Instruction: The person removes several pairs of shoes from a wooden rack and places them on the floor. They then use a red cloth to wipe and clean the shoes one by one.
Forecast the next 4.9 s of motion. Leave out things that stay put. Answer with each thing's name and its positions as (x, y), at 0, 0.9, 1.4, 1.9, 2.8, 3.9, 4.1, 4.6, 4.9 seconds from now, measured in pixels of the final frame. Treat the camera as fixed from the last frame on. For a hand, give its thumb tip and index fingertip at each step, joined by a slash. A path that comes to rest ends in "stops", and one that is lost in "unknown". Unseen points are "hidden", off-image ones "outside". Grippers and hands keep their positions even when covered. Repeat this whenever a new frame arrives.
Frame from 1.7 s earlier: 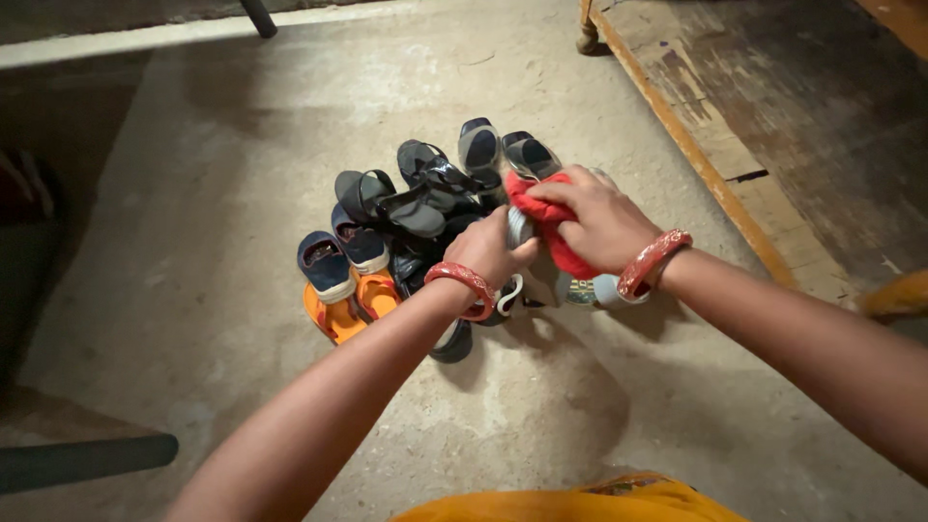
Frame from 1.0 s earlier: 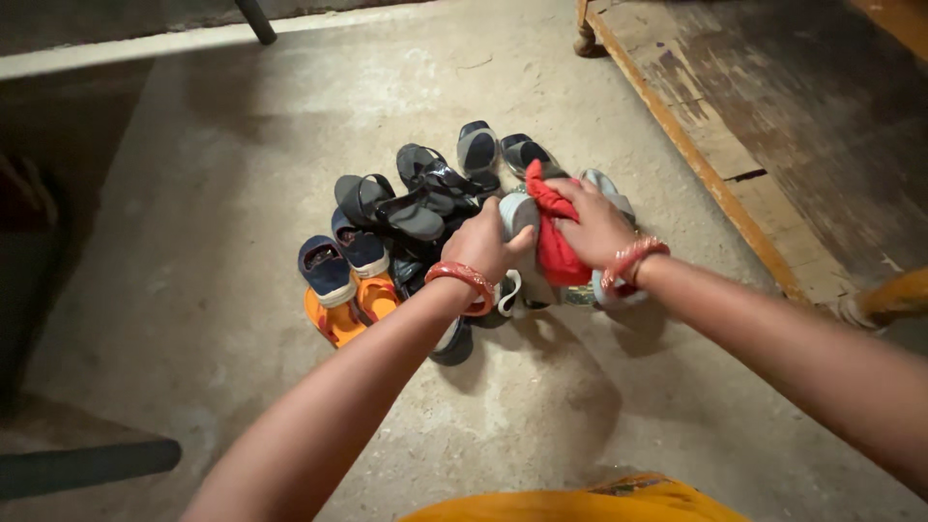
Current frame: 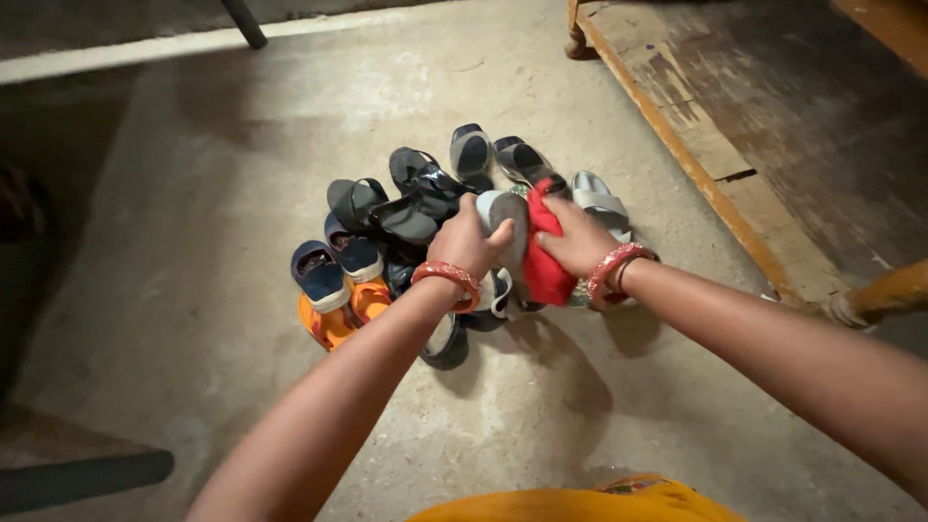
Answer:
red cloth: (545, 246) (732, 158) (752, 143) (718, 148) (761, 102) (553, 199) (536, 190) (521, 197) (559, 216)
grey sandal: (506, 239) (617, 176) (609, 176) (608, 159) (601, 145) (530, 248) (526, 255) (532, 273) (529, 253)
left hand: (511, 225)/(476, 208) (637, 155)/(611, 143) (623, 158)/(599, 134) (620, 139)/(598, 123) (616, 121)/(591, 110) (528, 231)/(505, 204) (526, 227)/(506, 203) (527, 223)/(511, 201) (532, 230)/(506, 213)
right hand: (539, 237)/(539, 209) (728, 193)/(726, 151) (730, 155)/(732, 136) (723, 174)/(729, 131) (783, 77)/(764, 73) (551, 213)/(542, 166) (544, 234)/(542, 185) (543, 238)/(519, 186) (556, 225)/(545, 190)

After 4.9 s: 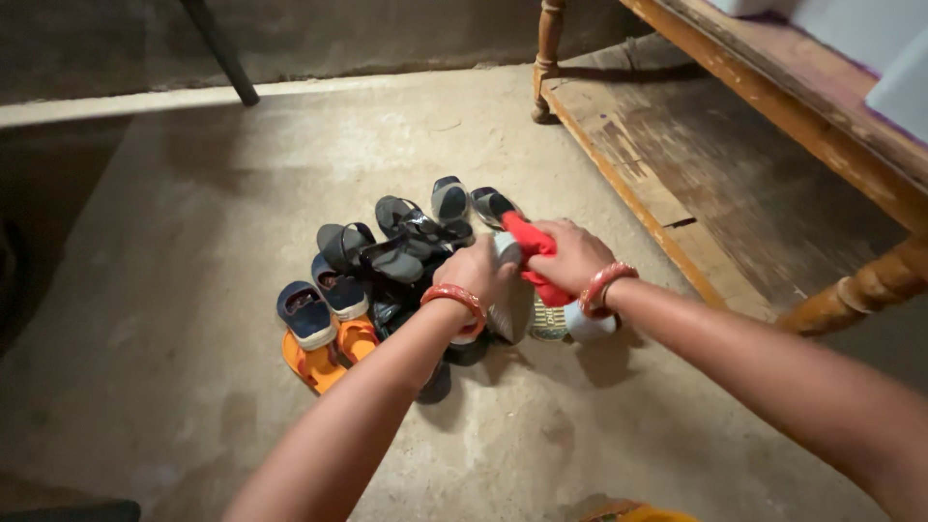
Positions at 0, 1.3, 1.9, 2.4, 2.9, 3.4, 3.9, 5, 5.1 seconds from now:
red cloth: (536, 255) (479, 248) (504, 264) (512, 262) (501, 260) (519, 259) (521, 255) (552, 253) (534, 253)
grey sandal: (509, 290) (496, 307) (490, 296) (497, 295) (499, 306) (500, 291) (520, 297) (534, 285) (530, 292)
left hand: (511, 268)/(487, 253) (487, 278)/(475, 263) (485, 273)/(454, 261) (496, 273)/(467, 257) (495, 275)/(472, 260) (496, 266)/(465, 252) (508, 272)/(503, 261) (517, 274)/(498, 251) (525, 276)/(508, 259)
right hand: (533, 264)/(523, 233) (501, 281)/(474, 237) (518, 289)/(500, 248) (521, 285)/(506, 239) (518, 287)/(498, 240) (526, 276)/(509, 230) (533, 273)/(514, 227) (551, 265)/(529, 230) (548, 265)/(528, 226)

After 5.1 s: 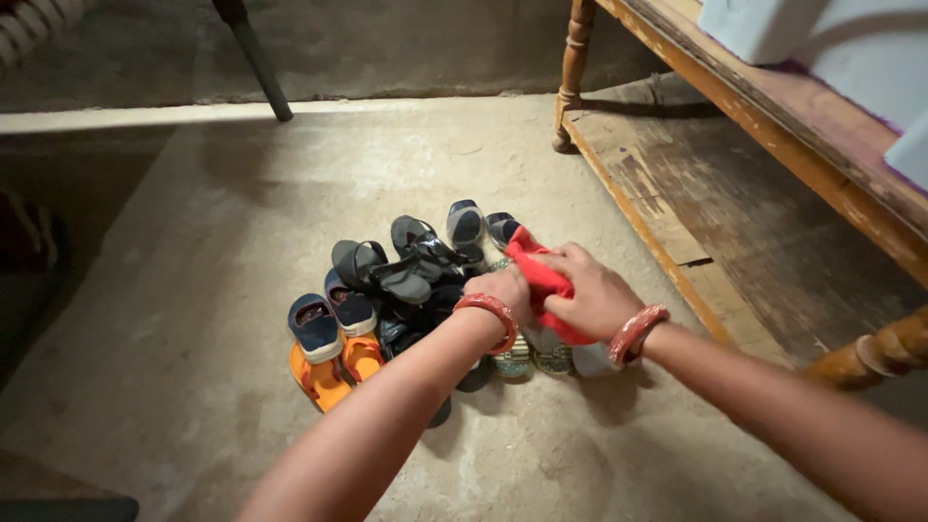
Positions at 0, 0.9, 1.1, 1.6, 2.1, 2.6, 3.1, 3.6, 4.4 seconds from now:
red cloth: (542, 283) (549, 272) (526, 270) (544, 283) (547, 283) (571, 296) (558, 284) (571, 293) (564, 272)
grey sandal: (538, 320) (538, 308) (539, 321) (533, 317) (536, 319) (541, 312) (535, 320) (535, 317) (528, 300)
left hand: (533, 304)/(517, 285) (528, 280)/(504, 267) (518, 292)/(507, 288) (533, 282)/(509, 263) (522, 301)/(518, 290) (540, 306)/(514, 283) (522, 308)/(522, 230) (521, 287)/(569, 247) (520, 281)/(511, 264)
right hand: (556, 297)/(538, 256) (550, 278)/(535, 241) (540, 292)/(519, 249) (552, 294)/(537, 250) (552, 295)/(538, 248) (563, 301)/(546, 264) (557, 292)/(545, 253) (569, 289)/(560, 272) (569, 277)/(560, 241)

